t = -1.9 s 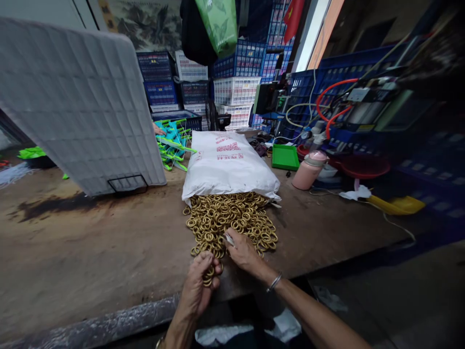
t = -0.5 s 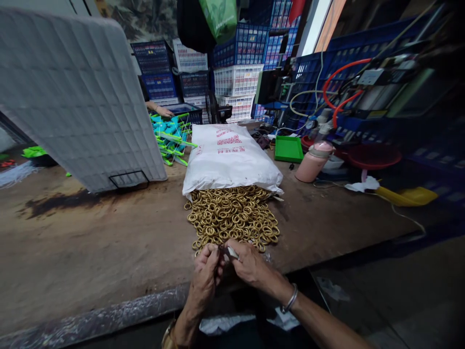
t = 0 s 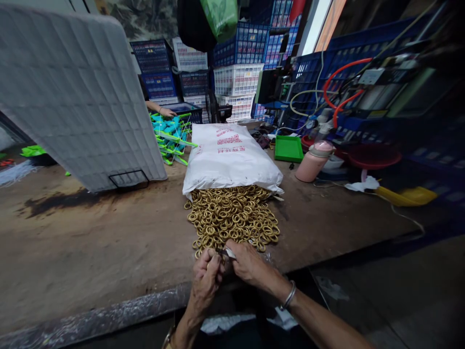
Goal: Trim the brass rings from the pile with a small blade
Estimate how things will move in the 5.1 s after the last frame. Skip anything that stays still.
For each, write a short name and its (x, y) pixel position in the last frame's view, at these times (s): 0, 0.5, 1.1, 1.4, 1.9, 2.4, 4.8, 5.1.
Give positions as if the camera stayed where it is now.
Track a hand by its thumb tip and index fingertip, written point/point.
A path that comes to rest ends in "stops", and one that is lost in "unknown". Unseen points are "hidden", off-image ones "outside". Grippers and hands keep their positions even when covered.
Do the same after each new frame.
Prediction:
small blade with white-wrapped handle: (227, 253) (210, 238) (228, 232) (234, 238) (237, 240) (239, 252) (252, 239) (260, 247)
brass ring: hidden hidden hidden hidden hidden hidden (235, 252) (250, 262)
left hand: (222, 256)/(220, 268) (202, 252)/(205, 258) (205, 247)/(206, 247) (219, 246)/(220, 247) (226, 250)/(227, 258) (227, 251)/(231, 261) (237, 265)/(229, 255) (252, 258)/(250, 258)
right hand: (238, 258)/(230, 257) (218, 242)/(212, 237) (221, 234)/(222, 241) (224, 243)/(229, 254) (227, 244)/(233, 252) (239, 255)/(237, 260) (244, 240)/(246, 243) (254, 258)/(254, 260)

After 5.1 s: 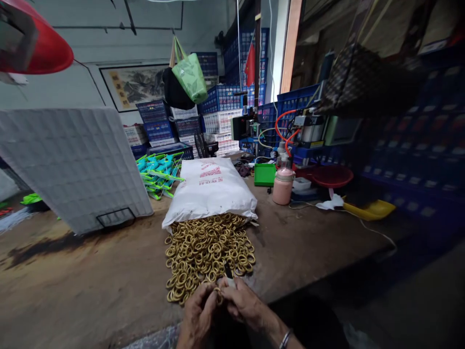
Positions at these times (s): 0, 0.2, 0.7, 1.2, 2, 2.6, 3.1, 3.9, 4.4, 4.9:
small blade with white-wrapped handle: (230, 277) (230, 283) (238, 282) (232, 298) (221, 314) (215, 295) (206, 289) (216, 293) (218, 295) (210, 314)
brass ring: (218, 296) (221, 299) (226, 300) (219, 309) (206, 312) (204, 333) hidden hidden hidden hidden
left hand: (218, 291)/(220, 292) (220, 291)/(221, 304) (226, 298)/(229, 293) (217, 309)/(221, 308) (209, 309)/(211, 321) (203, 335)/outside (175, 317)/(179, 322) (201, 313)/(204, 315) (200, 310)/(202, 324) (197, 309)/(198, 316)
right hand: (222, 290)/(223, 293) (225, 292)/(225, 294) (228, 293)/(228, 295) (223, 298)/(227, 313) (230, 322)/(224, 324) (226, 302)/(219, 296) (215, 292)/(210, 288) (206, 299)/(211, 318) (211, 298)/(212, 311) (219, 321)/(210, 315)

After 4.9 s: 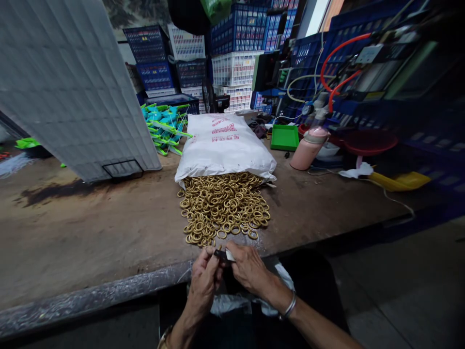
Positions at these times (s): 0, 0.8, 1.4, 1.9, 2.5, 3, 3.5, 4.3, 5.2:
small blade with white-wrapped handle: (226, 255) (227, 247) (219, 236) (224, 249) (230, 241) (229, 241) (228, 253) (228, 242) (236, 238)
handful of brass rings: hidden (212, 280) (204, 275) hidden hidden hidden hidden hidden hidden
brass ring: hidden hidden hidden (213, 248) (218, 252) (218, 251) (215, 251) (215, 260) hidden
left hand: (219, 252)/(217, 256) (214, 256)/(217, 266) (205, 256)/(209, 258) (215, 250)/(217, 249) (220, 252)/(222, 260) (216, 253)/(218, 264) (212, 252)/(213, 260) (211, 259)/(212, 270) (211, 248)/(212, 244)
right hand: (235, 261)/(226, 256) (237, 254)/(228, 248) (225, 240)/(222, 232) (229, 254)/(222, 248) (222, 245)/(223, 254) (220, 245)/(221, 254) (224, 255)/(224, 261) (235, 248)/(230, 243) (224, 243)/(228, 251)

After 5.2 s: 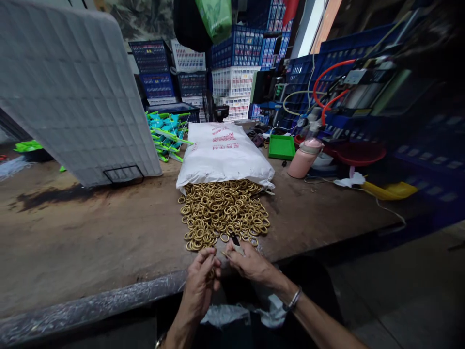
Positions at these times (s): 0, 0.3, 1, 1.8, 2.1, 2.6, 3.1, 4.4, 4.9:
small blade with white-wrapped handle: (237, 244) (236, 244) (234, 246) (227, 253) (224, 243) (227, 236) (230, 235) (223, 249) (214, 227)
handful of brass rings: hidden hidden hidden hidden (211, 280) (204, 267) hidden hidden (209, 266)
left hand: (213, 255)/(214, 251) (219, 255)/(217, 262) (224, 255)/(226, 267) (223, 261)/(220, 272) (214, 254)/(218, 264) (205, 248)/(208, 253) (216, 245)/(215, 250) (216, 249)/(215, 261) (211, 248)/(214, 253)
right hand: (226, 250)/(230, 258) (224, 253)/(229, 259) (225, 252)/(227, 258) (236, 261)/(227, 257) (231, 248)/(225, 240) (229, 238)/(226, 239) (221, 242)/(224, 251) (233, 254)/(224, 249) (221, 230)/(217, 223)

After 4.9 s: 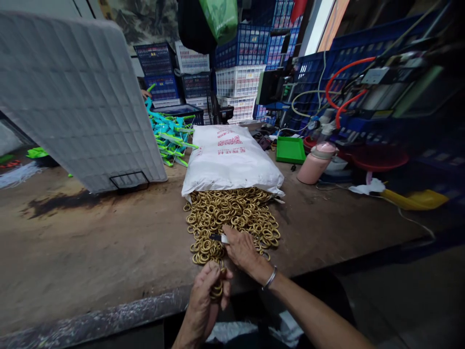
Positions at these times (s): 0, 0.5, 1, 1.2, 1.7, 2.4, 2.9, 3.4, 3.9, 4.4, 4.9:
small blade with white-wrapped handle: (221, 238) (221, 235) (236, 246) (233, 256) (237, 256) (237, 256) (239, 249) (231, 261) (265, 245) (247, 241) (246, 250)
handful of brass rings: (217, 286) (211, 278) hidden hidden hidden hidden hidden hidden (221, 286) (217, 283) (223, 281)
left hand: (219, 266)/(222, 271) (212, 258)/(215, 264) (221, 255)/(222, 266) (220, 257)/(219, 262) (222, 261)/(222, 264) (225, 260)/(227, 269) (224, 260)/(225, 267) (226, 259)/(223, 266) (225, 265)/(225, 272) (220, 263)/(225, 258) (226, 261)/(228, 264)
right hand: (229, 241)/(224, 234) (228, 239)/(224, 235) (226, 253)/(232, 263) (225, 258)/(224, 260) (225, 254)/(230, 264) (225, 256)/(229, 264) (228, 251)/(228, 263) (242, 272)/(231, 267) (268, 252)/(260, 250) (252, 246)/(251, 245) (244, 254)/(238, 250)

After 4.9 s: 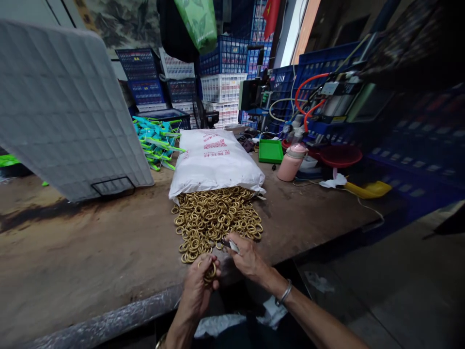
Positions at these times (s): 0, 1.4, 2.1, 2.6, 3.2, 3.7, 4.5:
small blade with white-wrapped handle: (232, 245) (231, 258) (233, 264) (224, 274) (258, 244) (250, 246) (234, 256)
handful of brass rings: (210, 274) (218, 293) (220, 293) (220, 297) (218, 316) hidden hidden
brass ring: hidden (250, 250) (250, 250) (250, 250) (250, 250) (242, 258) (227, 273)
left hand: (212, 255)/(214, 258) (216, 272)/(219, 279) (218, 272)/(222, 280) (218, 273)/(219, 283) (223, 294)/(224, 298) (226, 296)/(226, 293) (224, 277)/(228, 271)
right hand: (230, 249)/(225, 246) (221, 262)/(221, 269) (226, 265)/(229, 274) (237, 282)/(226, 278) (258, 246)/(257, 247) (257, 251)/(252, 247) (227, 265)/(226, 271)

